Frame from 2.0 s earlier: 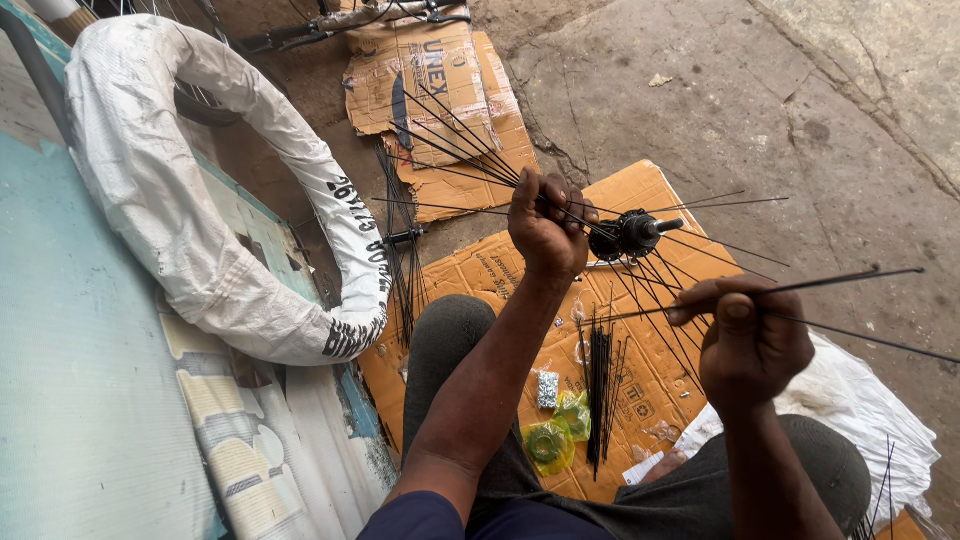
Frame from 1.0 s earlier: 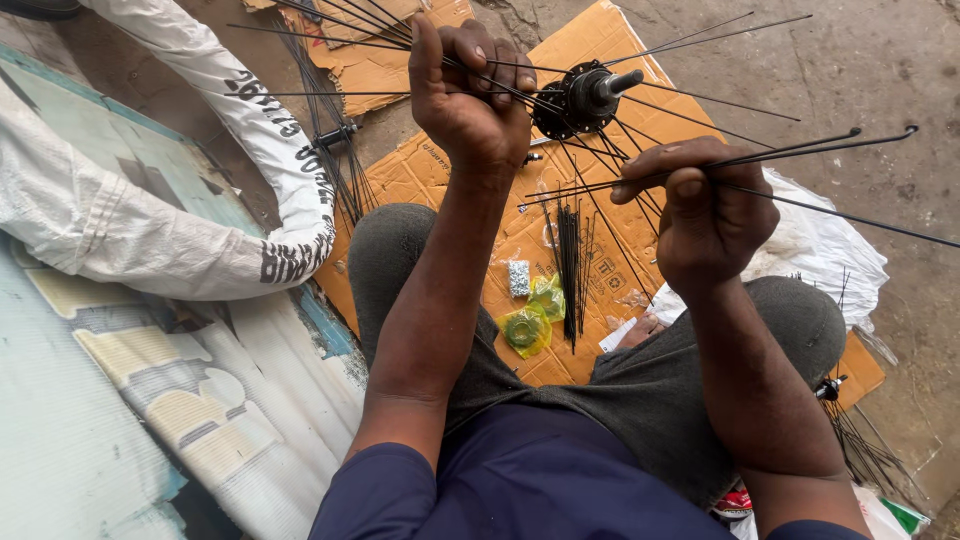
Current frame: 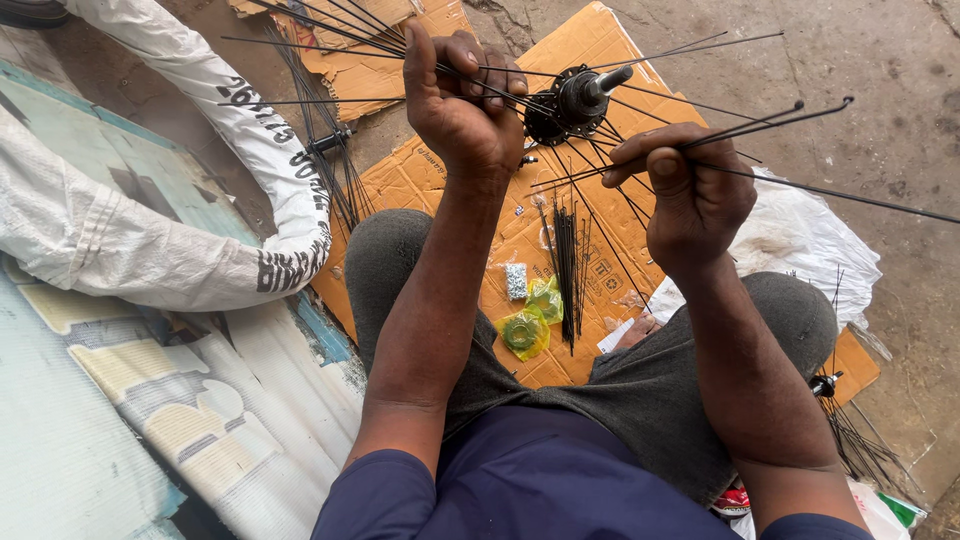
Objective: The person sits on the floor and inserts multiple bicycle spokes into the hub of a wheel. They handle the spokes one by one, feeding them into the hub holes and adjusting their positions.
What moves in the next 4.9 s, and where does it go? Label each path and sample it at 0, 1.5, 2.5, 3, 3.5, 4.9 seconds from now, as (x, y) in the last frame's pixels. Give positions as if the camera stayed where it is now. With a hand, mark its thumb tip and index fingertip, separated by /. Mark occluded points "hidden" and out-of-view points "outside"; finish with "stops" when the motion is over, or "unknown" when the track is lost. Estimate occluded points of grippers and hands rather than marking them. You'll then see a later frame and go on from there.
few black spokes: (693, 145) (745, 168) (731, 155) (720, 155) hidden hidden
right hand: (661, 156)/(641, 149) (716, 172)/(714, 145) (695, 153)/(688, 138) (682, 152)/(678, 139) (664, 168)/(696, 131) (925, 183)/(879, 188)

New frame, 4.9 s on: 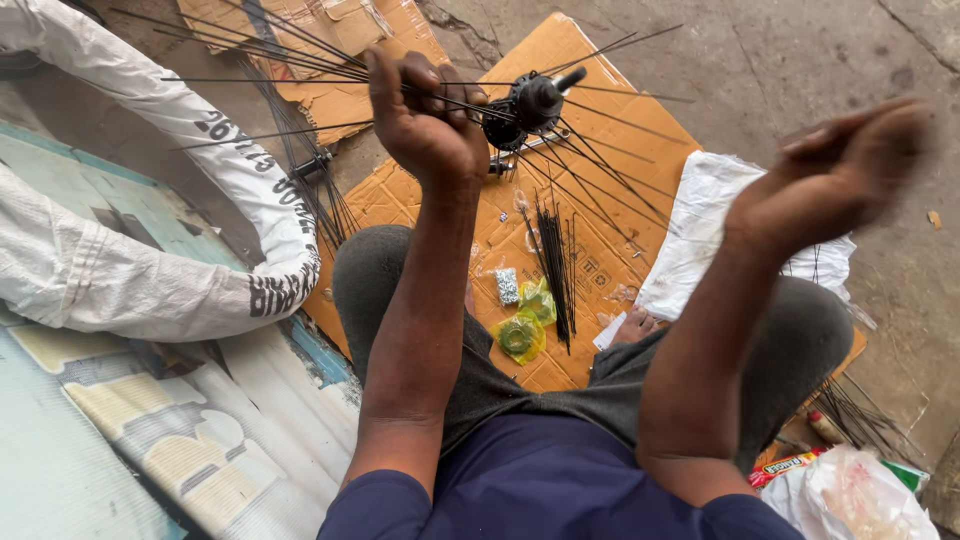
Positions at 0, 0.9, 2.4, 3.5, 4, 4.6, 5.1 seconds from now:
black wheel hub with spokes: (525, 110) (510, 108) (549, 152) (561, 153) (567, 164) (566, 171) (554, 172)
single black spoke: hidden hidden (886, 73) (788, 174) (791, 196) (728, 172) (656, 176)
left hand: (367, 68)/(421, 100) (422, 42)/(463, 78) (448, 60)/(496, 104) (427, 64)/(485, 97) (433, 68)/(493, 105) (451, 63)/(502, 106) (454, 65)/(505, 116)
right hand: (876, 146)/(835, 155) (549, 250)/(555, 256) (879, 73)/(852, 78) (694, 169)/(711, 149) (664, 172)/(676, 160) (609, 162)/(616, 162) (581, 170)/(585, 163)

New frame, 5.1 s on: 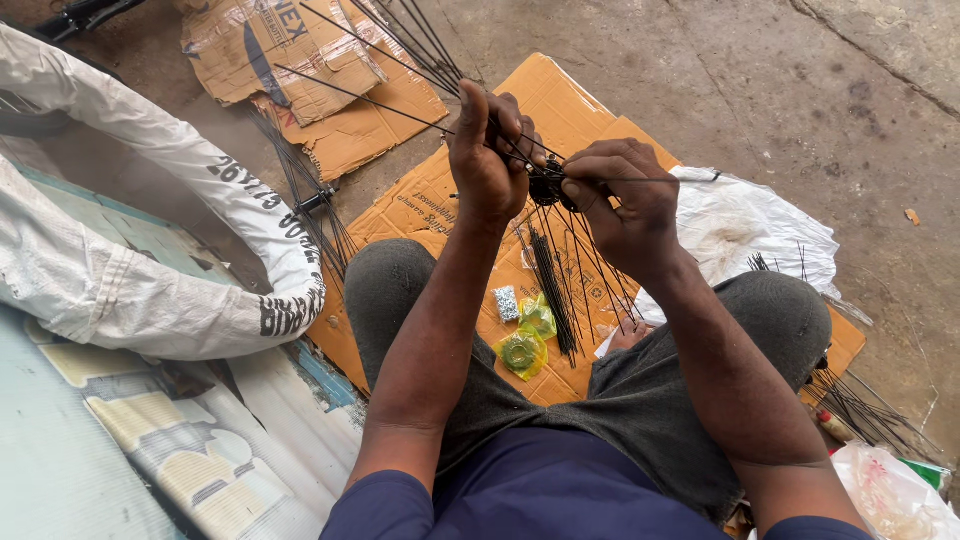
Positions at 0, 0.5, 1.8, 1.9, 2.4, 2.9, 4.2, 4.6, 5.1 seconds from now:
black wheel hub with spokes: (547, 183) (562, 184) (579, 168) (578, 168) (583, 168) (582, 169) (579, 230) (565, 261) (559, 297)
single black spoke: (638, 180) (718, 145) (727, 196) (740, 197) (717, 200) (726, 203) hidden hidden hidden
left hand: (456, 94)/(501, 136) (470, 91)/(512, 132) (459, 96)/(507, 129) (457, 97)/(505, 129) (455, 107)/(509, 130) (448, 111)/(505, 133) (544, 139)/(551, 186) (562, 161)/(564, 216) (610, 203)/(583, 244)
right hand: (571, 179)/(574, 172) (632, 160)/(628, 149) (633, 182)/(631, 172) (644, 182)/(641, 171) (627, 187)/(626, 178) (623, 192)/(627, 184) (579, 183)/(566, 177) (574, 202)/(559, 199) (545, 234)/(542, 247)

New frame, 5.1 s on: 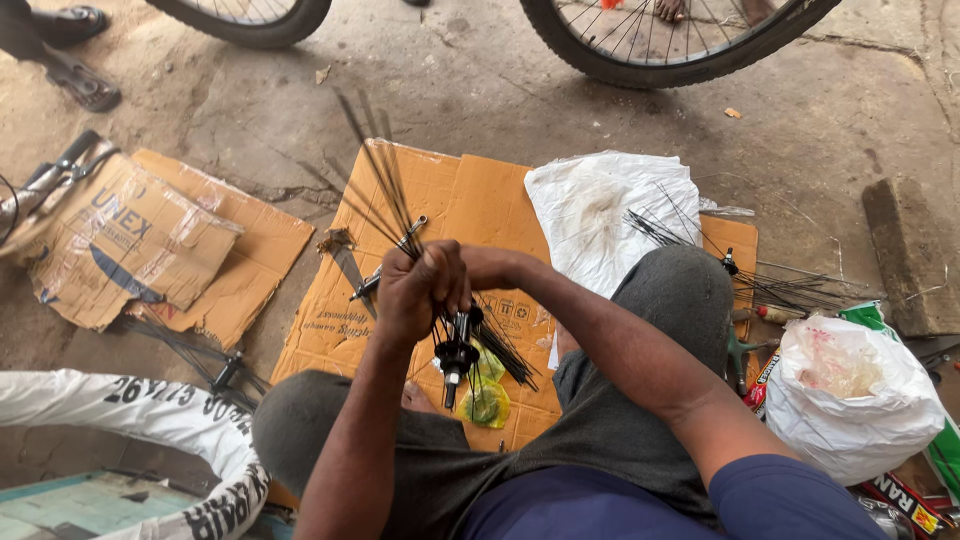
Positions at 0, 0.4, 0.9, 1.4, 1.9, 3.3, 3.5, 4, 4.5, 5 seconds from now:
black wheel hub with spokes: (458, 337) (483, 352) (474, 315) (419, 287) (406, 300) (393, 276) (396, 278) (441, 305) (428, 299) (407, 296)
left hand: (430, 250)/(436, 291) (517, 283)/(505, 316) (463, 252)/(472, 282) (351, 205)/(388, 197) (383, 216)/(395, 210) (284, 205)/(350, 223) (298, 204)/(356, 214) (422, 203)/(438, 210) (400, 193)/(402, 188) (368, 198)/(392, 205)
right hand: (428, 285)/(434, 296) (452, 331)/(435, 320) (424, 227)/(415, 215) (397, 221)/(376, 206) (396, 243)/(381, 242) (452, 244)/(447, 241) (475, 196)/(467, 212) (434, 230)/(439, 236) (432, 241)/(424, 200) (451, 266)/(443, 250)

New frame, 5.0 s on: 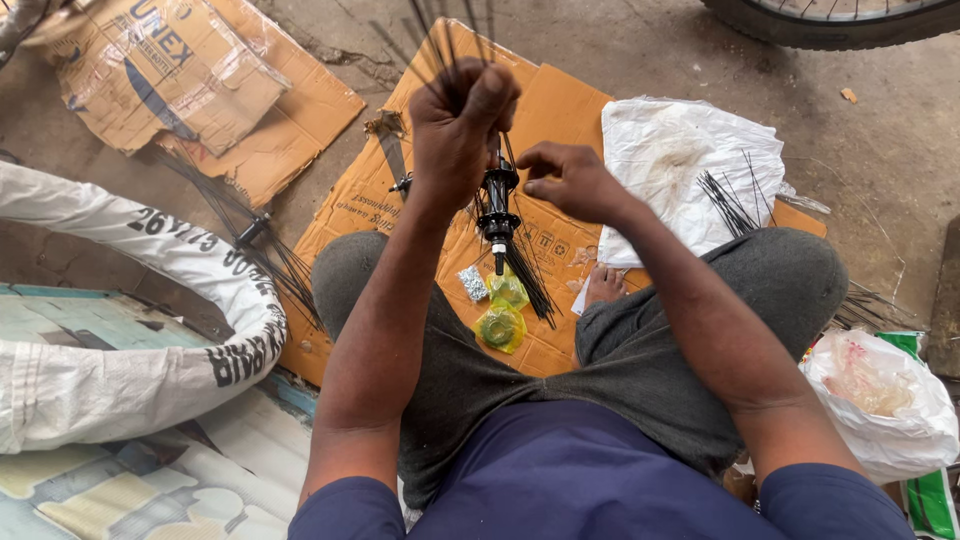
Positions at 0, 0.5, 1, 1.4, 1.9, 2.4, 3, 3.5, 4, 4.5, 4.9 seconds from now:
black wheel hub with spokes: (498, 201) (494, 195) (528, 208) (535, 206) (538, 180) (621, 148) (600, 185) (556, 176) (532, 209) (512, 166) (490, 136)
left hand: (494, 79)/(509, 97) (486, 88)/(502, 116) (544, 91)/(550, 116) (531, 63)/(534, 107) (548, 103)/(520, 87) (570, 176)/(558, 158) (604, 107)/(593, 96) (590, 190)/(553, 94) (557, 161)/(544, 132) (506, 99)/(494, 88) (474, 71)/(462, 44)
right hand: (526, 189)/(521, 170) (541, 189)/(536, 177) (585, 113)/(588, 91) (526, 180)/(525, 97) (561, 95)/(546, 93) (746, 50)/(690, 53) (667, 56)/(617, 58) (601, 58)/(577, 84) (517, 76)/(513, 90) (511, 83)/(499, 96) (545, 118)/(542, 142)

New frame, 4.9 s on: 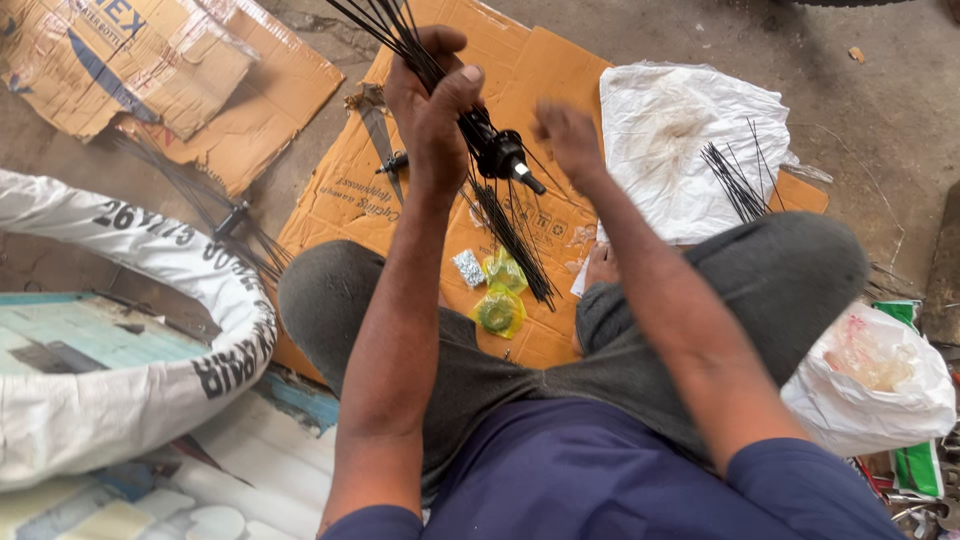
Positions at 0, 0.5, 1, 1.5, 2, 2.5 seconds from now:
black wheel hub with spokes: (492, 147) (495, 137) (489, 134) (484, 126) (490, 136) (481, 128)
small bunch of black spokes: hidden hidden (517, 229) (576, 173) (603, 150) (723, 80)
left hand: (471, 74)/(456, 41) (491, 62)/(475, 33) (475, 58)/(461, 32) (455, 42)/(443, 23) (460, 46)/(450, 33) (442, 42)/(433, 27)
right hand: (542, 106)/(539, 131) (500, 231)/(509, 211) (504, 217)/(513, 223) (570, 172)/(564, 178) (587, 155)/(588, 166) (705, 86)/(701, 80)

